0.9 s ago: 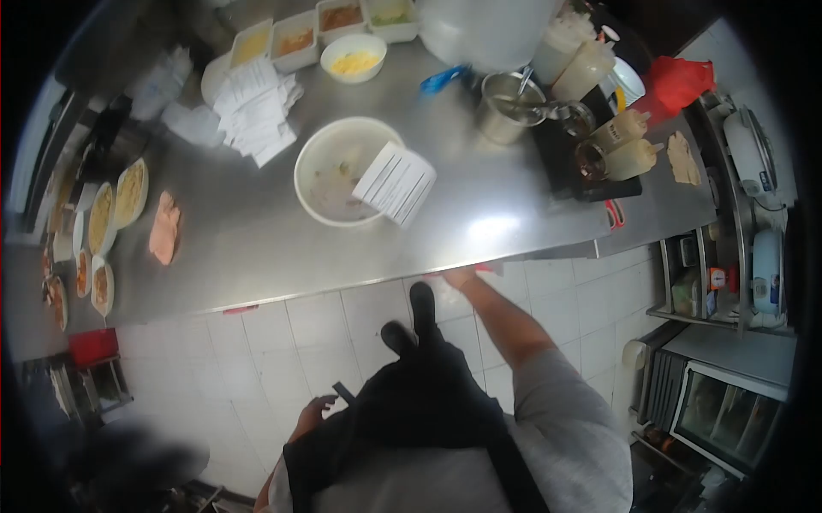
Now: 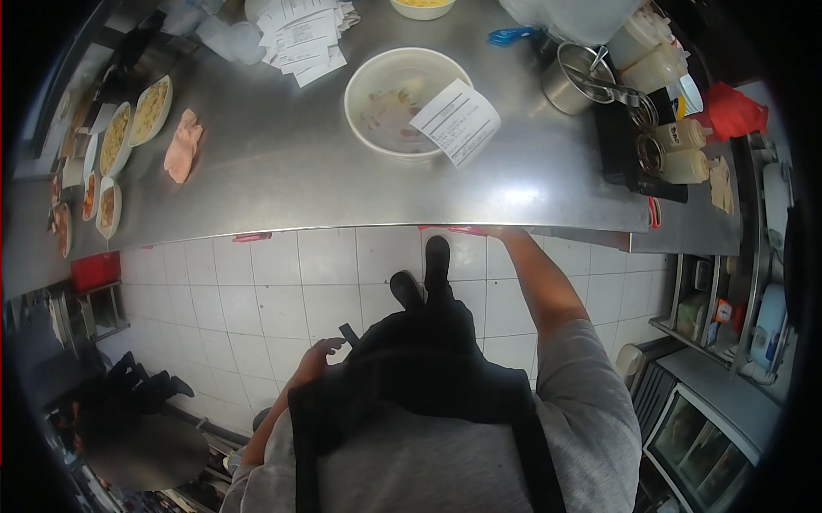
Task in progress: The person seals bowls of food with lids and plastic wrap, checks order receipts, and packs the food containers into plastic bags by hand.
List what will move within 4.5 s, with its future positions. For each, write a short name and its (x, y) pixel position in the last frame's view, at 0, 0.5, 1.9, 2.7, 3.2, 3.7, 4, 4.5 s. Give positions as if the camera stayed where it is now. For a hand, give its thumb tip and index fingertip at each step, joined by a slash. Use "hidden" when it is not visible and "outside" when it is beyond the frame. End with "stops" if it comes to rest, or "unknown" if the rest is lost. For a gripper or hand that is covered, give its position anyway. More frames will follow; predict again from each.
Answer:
red plastic bag: hidden (467, 290) (257, 401) (287, 346) (362, 339) (296, 351) (254, 330) (221, 311)
left hand: (347, 364)/(342, 340) (363, 350)/(350, 302) (267, 392)/(265, 388) (221, 327)/(220, 294) (294, 319)/(297, 298) (297, 341)/(243, 282) (185, 293)/(170, 270) (169, 313)/(149, 276)
right hand: (474, 205)/(476, 198) (441, 322)/(429, 315) (267, 398)/(271, 397) (403, 390)/(403, 373) (328, 424)/(329, 420) (315, 328)/(283, 242) (292, 353)/(206, 243) (465, 284)/(321, 226)

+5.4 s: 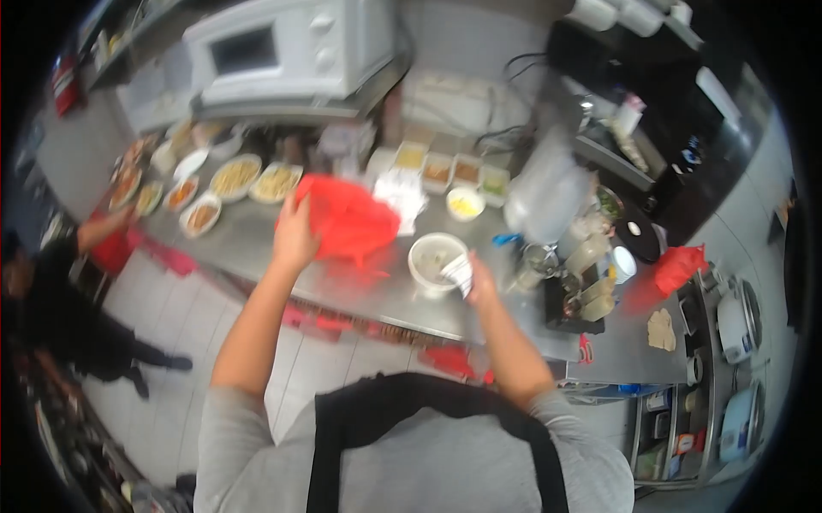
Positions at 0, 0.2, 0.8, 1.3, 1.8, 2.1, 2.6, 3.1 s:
red plastic bag: (347, 221) (336, 214) (348, 238) (365, 261) (376, 250) (380, 268) (684, 350) (713, 282)
white lidded food bowl with receipt: (438, 263) (436, 264) (413, 287) (373, 259) (362, 248) hidden hidden hidden
left hand: (314, 228)/(306, 191) (308, 230)/(302, 194) (321, 261)/(311, 223) (347, 283)/(316, 238) (313, 198)/(308, 165) (373, 202)/(388, 148) (332, 297)/(315, 274) (446, 324)/(442, 327)
right hand: (469, 250)/(456, 251) (458, 247)/(455, 248) (419, 254)/(416, 258) (393, 240)/(395, 236) (436, 173)/(432, 159) (396, 184)/(391, 167) unknown

